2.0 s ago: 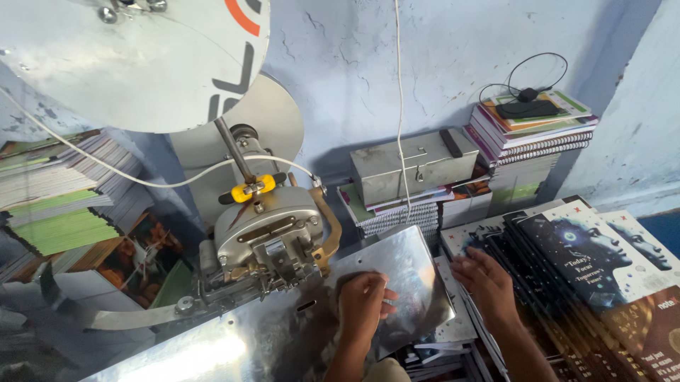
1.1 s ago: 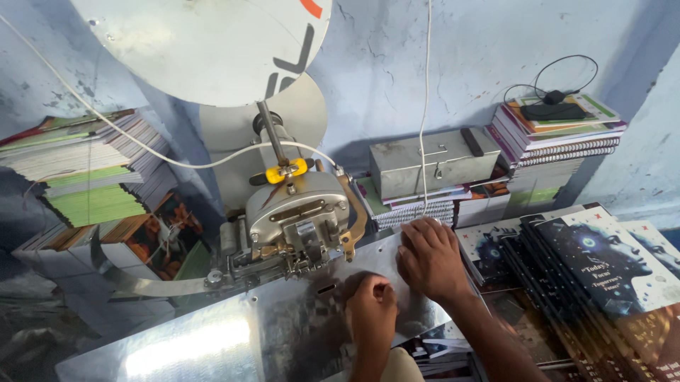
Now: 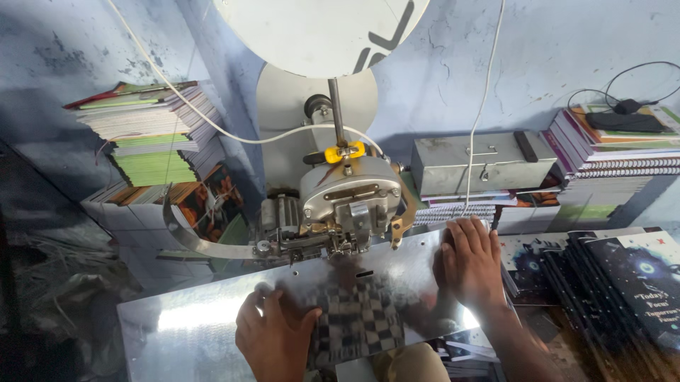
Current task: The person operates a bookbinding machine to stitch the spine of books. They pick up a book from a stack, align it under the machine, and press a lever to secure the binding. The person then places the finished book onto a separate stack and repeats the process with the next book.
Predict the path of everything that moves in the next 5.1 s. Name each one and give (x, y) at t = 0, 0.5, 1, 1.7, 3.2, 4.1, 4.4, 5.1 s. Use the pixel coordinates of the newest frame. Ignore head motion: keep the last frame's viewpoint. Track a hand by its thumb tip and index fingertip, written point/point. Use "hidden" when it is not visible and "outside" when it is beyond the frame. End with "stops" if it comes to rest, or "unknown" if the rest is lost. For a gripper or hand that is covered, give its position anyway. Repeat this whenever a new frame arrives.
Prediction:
left hand: (318, 316)/(276, 289) (279, 319)/(267, 284) (275, 321)/(246, 289) (250, 318)/(235, 295) (169, 360)/(142, 335) outside outside outside
right hand: (447, 248)/(453, 221) (435, 262)/(445, 229) (362, 292)/(355, 269) (293, 307)/(273, 280) (236, 322)/(239, 263) (238, 319)/(245, 258) (240, 318)/(248, 256) (244, 316)/(247, 256)

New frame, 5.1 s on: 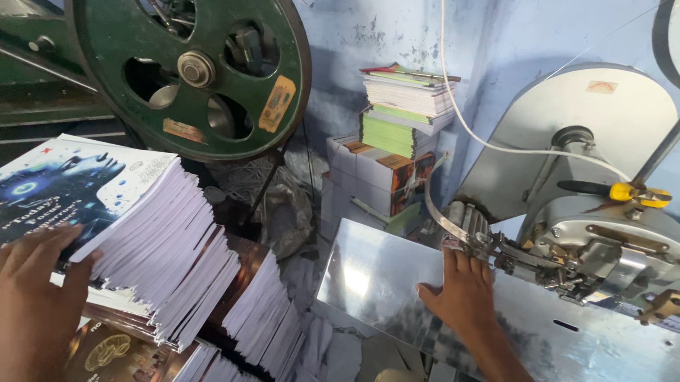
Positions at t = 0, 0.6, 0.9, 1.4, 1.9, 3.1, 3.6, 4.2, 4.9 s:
notebook with dark blue and white "Today's Focus" cover: (72, 196) (85, 203) (89, 216) (79, 219) (109, 222) (280, 258) (374, 289) (450, 316) (465, 321)
left hand: (90, 259)/(71, 241) (101, 270)/(102, 249) (115, 279)/(122, 250) (137, 289)/(142, 256) (174, 302)/(177, 274) (232, 318)/(244, 285) (275, 326)/(278, 281) (366, 306)/(367, 287) (463, 298)/(477, 268)
right hand: (420, 289)/(447, 243) (419, 286)/(447, 243) (417, 288)/(442, 248) (304, 294)/(314, 270) (216, 247)/(206, 261) (362, 293)/(355, 278) (449, 323)/(437, 300) (522, 345)/(517, 329) (528, 358)/(523, 342)

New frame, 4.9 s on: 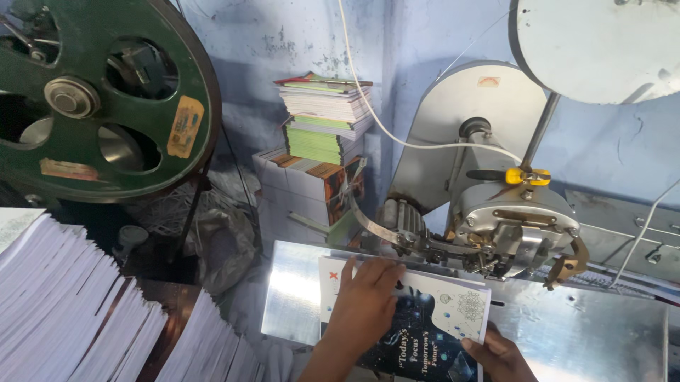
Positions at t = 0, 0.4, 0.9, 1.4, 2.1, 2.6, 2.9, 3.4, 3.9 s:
notebook with dark blue and white "Today's Focus" cover: (402, 320) (401, 328) (398, 332) (399, 330) (401, 324) (389, 337) (371, 336) (339, 318) (315, 312)
left hand: (393, 300)/(401, 269) (399, 298)/(401, 285) (396, 301)/(398, 283) (342, 292)/(325, 278) (335, 343)/(338, 316) (321, 366)/(327, 335) (307, 367)/(308, 336) (285, 358)/(284, 330) (262, 358)/(263, 332)
right hand: (467, 339)/(462, 324) (467, 341)/(458, 324) (464, 342)/(454, 329) (465, 344)/(456, 329) (469, 338)/(465, 322) (461, 344)/(466, 315) (451, 348)/(452, 311) (424, 339)/(428, 301) (394, 366)/(380, 344)

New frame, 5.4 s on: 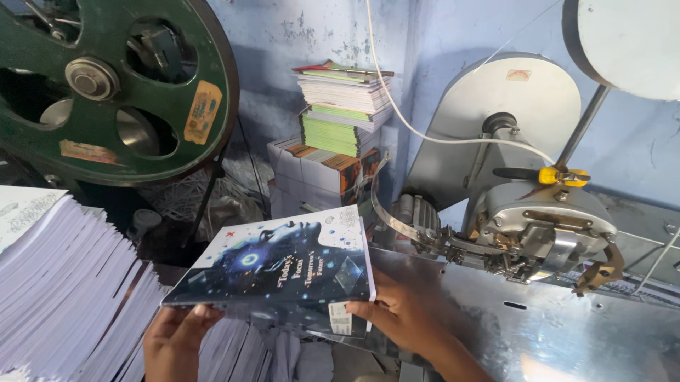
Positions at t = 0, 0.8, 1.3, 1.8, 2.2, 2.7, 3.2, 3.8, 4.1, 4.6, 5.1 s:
notebook with dark blue and white "Today's Focus" cover: (282, 267) (299, 285) (313, 274) (324, 290) (345, 294) (366, 298) (388, 304) (416, 313) (427, 315) (450, 320) (459, 321)
left hand: (200, 306)/(203, 293) (245, 248)/(244, 248) (265, 226)/(256, 222) (284, 236)/(270, 228) (305, 242)/(285, 230) (321, 249)/(297, 223) (344, 255)/(327, 232) (370, 260)/(352, 237) (380, 262)/(362, 238) (398, 268)/(381, 243) (409, 268)/(391, 242)
right hand: (351, 308)/(342, 288) (367, 274)/(361, 268) (380, 253)/(376, 251) (385, 264)/(392, 257) (400, 269)/(423, 285) (422, 276)/(444, 289) (449, 281)/(468, 298) (481, 287)/(497, 308) (493, 289)/(507, 308) (516, 299)/(545, 316) (529, 304)/(546, 276)

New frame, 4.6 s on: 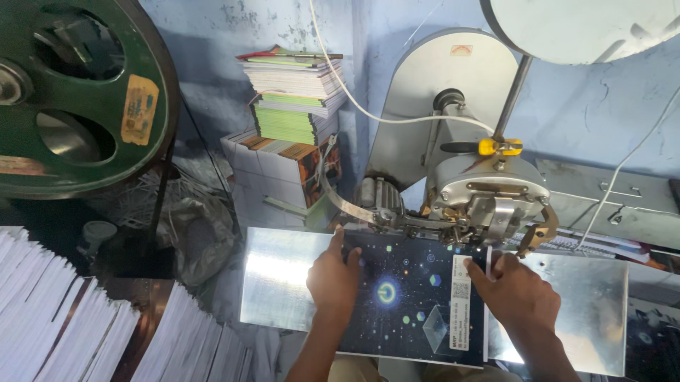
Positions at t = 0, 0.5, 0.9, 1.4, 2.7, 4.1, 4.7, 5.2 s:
notebook with dark blue and white "Today's Focus" cover: (409, 297) (417, 297) (419, 297) (420, 297) (460, 304) (484, 307) (503, 310) (521, 310)
left hand: (356, 252)/(338, 229) (367, 251)/(348, 228) (366, 251)/(349, 228) (366, 256)/(348, 233) (400, 270)/(395, 247) (419, 272)/(415, 249) (439, 277)/(434, 253) (450, 277)/(447, 255)
right hand: (470, 269)/(497, 282) (481, 272)/(495, 245) (482, 274)/(496, 246) (483, 276)/(495, 243) (488, 281)/(493, 246) (492, 278)/(498, 241) (479, 276)/(488, 245) (492, 278)/(495, 242)

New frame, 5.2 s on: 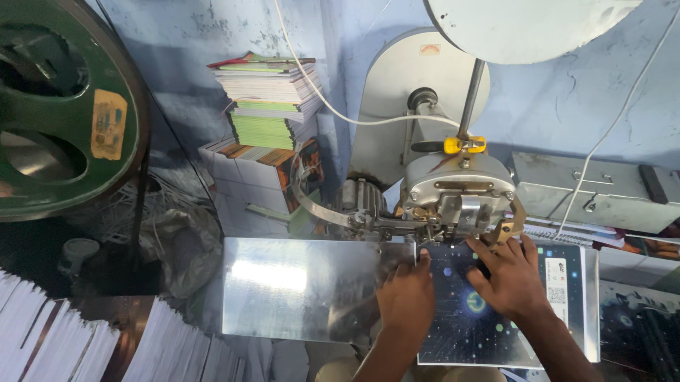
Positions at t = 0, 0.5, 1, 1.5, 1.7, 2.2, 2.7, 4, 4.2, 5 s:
notebook with dark blue and white "Today's Focus" cover: (499, 303) (511, 303) (513, 303) (515, 304) (516, 304) (519, 302) (530, 303) (596, 279) (612, 272) (673, 207)
left hand: (430, 276)/(426, 253) (438, 277)/(436, 254) (439, 276)/(437, 253) (442, 279)/(439, 253) (439, 281)/(441, 254) (439, 284)/(443, 253) (441, 286)/(444, 255) (442, 290)/(441, 264) stops
right hand: (471, 273)/(473, 237) (482, 274)/(484, 238) (485, 273)/(486, 239) (486, 273)/(486, 239) (485, 272)/(486, 237) (515, 279)/(509, 239) (543, 282)/(532, 235) (636, 259)/(656, 253) (665, 266)/(668, 259) outside

